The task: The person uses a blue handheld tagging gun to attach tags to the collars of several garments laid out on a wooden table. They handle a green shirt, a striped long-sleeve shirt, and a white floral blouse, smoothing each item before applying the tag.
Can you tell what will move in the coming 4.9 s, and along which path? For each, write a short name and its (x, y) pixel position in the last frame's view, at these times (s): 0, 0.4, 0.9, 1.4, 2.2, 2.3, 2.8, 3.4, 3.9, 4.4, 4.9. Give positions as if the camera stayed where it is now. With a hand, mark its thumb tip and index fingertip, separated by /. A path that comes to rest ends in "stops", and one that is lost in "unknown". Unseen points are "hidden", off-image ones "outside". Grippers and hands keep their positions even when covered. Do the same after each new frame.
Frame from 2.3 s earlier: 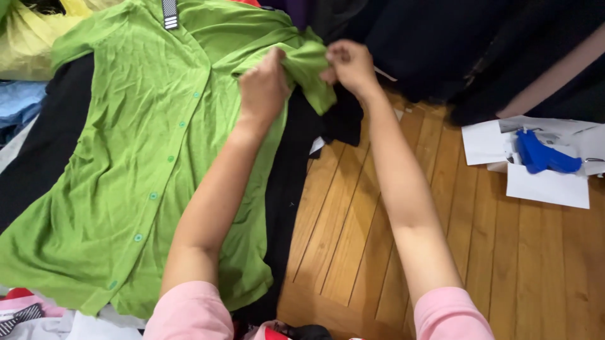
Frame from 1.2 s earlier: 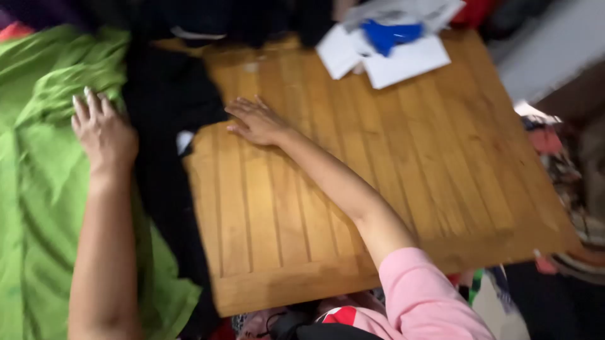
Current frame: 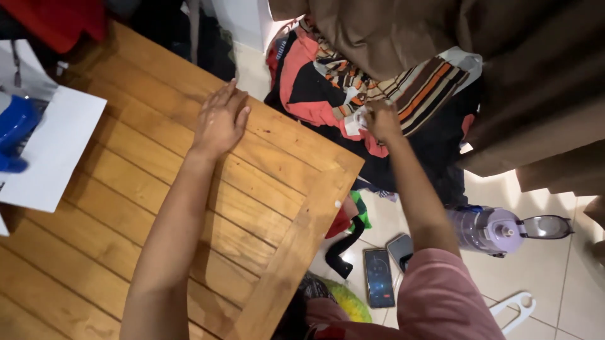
striped long-sleeve turtleneck shirt: (406, 93) (406, 93) (396, 92) (399, 92) (313, 112) (314, 125) (174, 225) outside outside outside outside
left hand: (248, 109)/(246, 95) (249, 101)/(247, 91) (249, 99)/(248, 90) (250, 99)/(249, 90) (304, 114)/(296, 79) (304, 111)/(305, 91) (176, 93)/(178, 79) (124, 215)/(133, 211) outside outside outside
right hand: (362, 112)/(364, 104) (332, 125)/(334, 110) (348, 99)/(358, 92) (364, 106)/(375, 104) (344, 78)/(337, 63) (353, 87)/(346, 71) (259, 211)/(242, 205) outside (106, 329)/(98, 322) (154, 284)/(153, 272) (98, 283)/(92, 262)

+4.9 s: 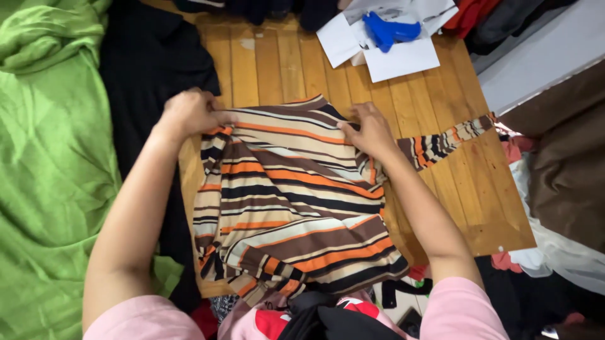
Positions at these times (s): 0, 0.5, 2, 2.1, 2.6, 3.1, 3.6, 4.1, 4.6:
striped long-sleeve turtleneck shirt: (298, 194) (300, 183) (296, 168) (295, 169) (296, 172) (296, 168) (291, 156) (297, 129) (297, 129)
left hand: (232, 121)/(212, 113) (232, 95)/(237, 79) (270, 94)/(268, 80) (276, 98)/(269, 79) (269, 98)/(265, 79) (204, 92)/(190, 78) (205, 84)/(190, 72) (211, 93)/(201, 72) (241, 131)/(235, 127)
right hand: (341, 128)/(349, 116) (368, 91)/(377, 85) (300, 111)/(298, 100) (295, 112)/(293, 101) (324, 54)/(319, 46) (364, 112)/(375, 103) (371, 115)/(375, 109) (375, 102)/(375, 92) (356, 133)/(356, 130)

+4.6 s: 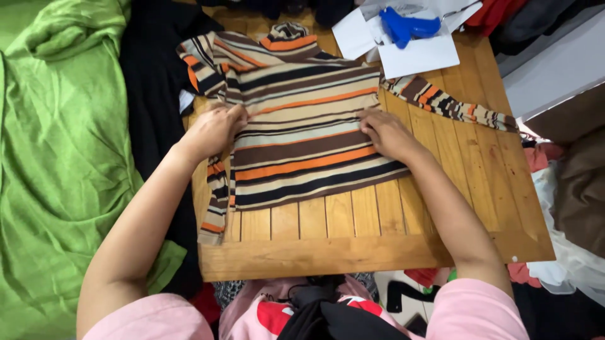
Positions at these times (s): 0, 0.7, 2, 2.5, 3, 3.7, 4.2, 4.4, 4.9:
striped long-sleeve turtleneck shirt: (302, 125) (300, 141) (304, 167) (302, 168) (301, 166) (302, 164) (303, 165) (303, 162) (304, 159)
left hand: (247, 124)/(242, 120) (240, 151)/(247, 143) (295, 91)/(287, 78) (274, 77)/(275, 72) (284, 93)/(274, 98) (261, 67)/(271, 62) (278, 68)/(281, 77) (298, 85)/(295, 91) (267, 53)/(273, 55)
right hand: (362, 131)/(362, 128) (369, 153)/(364, 144) (303, 82)/(310, 73) (320, 76)/(323, 64) (310, 99)/(317, 87) (313, 86)/(315, 79) (343, 65)/(339, 60) (344, 66)/(344, 63) (340, 64)/(338, 67)

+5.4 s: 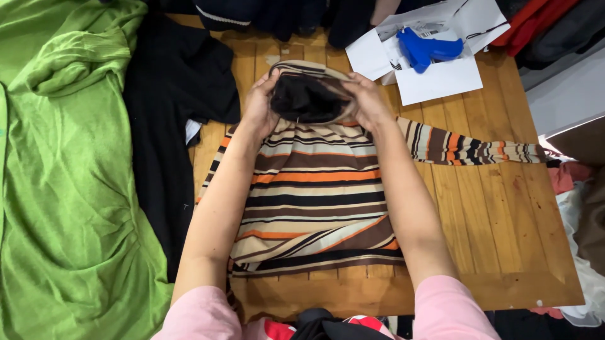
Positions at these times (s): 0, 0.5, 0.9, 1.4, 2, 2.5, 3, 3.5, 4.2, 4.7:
left hand: (276, 71)/(281, 71) (273, 71)/(277, 68) (271, 74)/(275, 72) (274, 69)/(279, 72) (305, 109)/(301, 104) (273, 65)/(280, 74) (282, 69)/(285, 83) (269, 63)/(277, 69) (226, 107)/(217, 111) (292, 133)/(282, 99)
right hand: (344, 84)/(345, 76) (291, 118)/(296, 108) (294, 123)/(297, 115) (333, 78)/(342, 60) (344, 82)/(340, 77) (349, 75)/(343, 76) (356, 79)/(356, 76) (356, 73)/(354, 69) (372, 120)/(375, 118) (323, 143)/(328, 109)

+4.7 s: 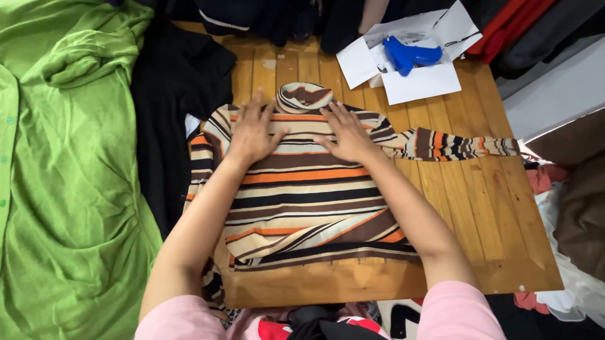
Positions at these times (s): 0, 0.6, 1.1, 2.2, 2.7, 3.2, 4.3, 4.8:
left hand: (287, 132)/(277, 102) (292, 120)/(287, 106) (297, 112)/(289, 110) (262, 78)/(268, 80) (286, 109)/(286, 106) (262, 80)/(265, 78) (264, 97)/(263, 90) (299, 109)/(297, 100)
right hand: (316, 142)/(321, 111) (313, 117)/(319, 104) (318, 120)/(322, 117) (332, 92)/(330, 81) (338, 92)/(337, 83) (341, 88)/(338, 82) (341, 101)/(341, 96) (310, 106)/(306, 99)

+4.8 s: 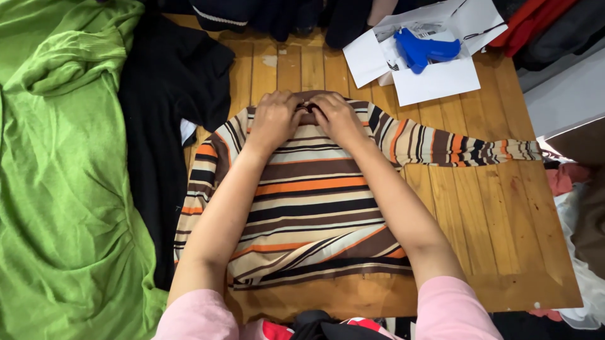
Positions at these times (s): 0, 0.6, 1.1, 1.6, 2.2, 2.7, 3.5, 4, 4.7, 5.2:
striped long-sleeve turtleneck shirt: (304, 189) (306, 190) (307, 189) (311, 188) (309, 187) (303, 189) (305, 188) (312, 188) stops
left hand: (302, 112)/(300, 102) (305, 117)/(301, 105) (302, 111)/(302, 103) (302, 108)/(302, 101) (278, 89)/(277, 83) (279, 107)/(280, 103) (250, 117)/(243, 107) (229, 115)/(222, 105) (280, 114)/(285, 92) (280, 113)/(285, 93)
right hand: (314, 109)/(310, 102) (311, 113)/(312, 104) (308, 111)/(310, 102) (339, 66)/(333, 68) (338, 85)/(337, 80) (315, 108)/(310, 105) (345, 107)/(345, 100) (368, 129)/(370, 118) (433, 64)/(425, 38) (434, 54)/(420, 36)

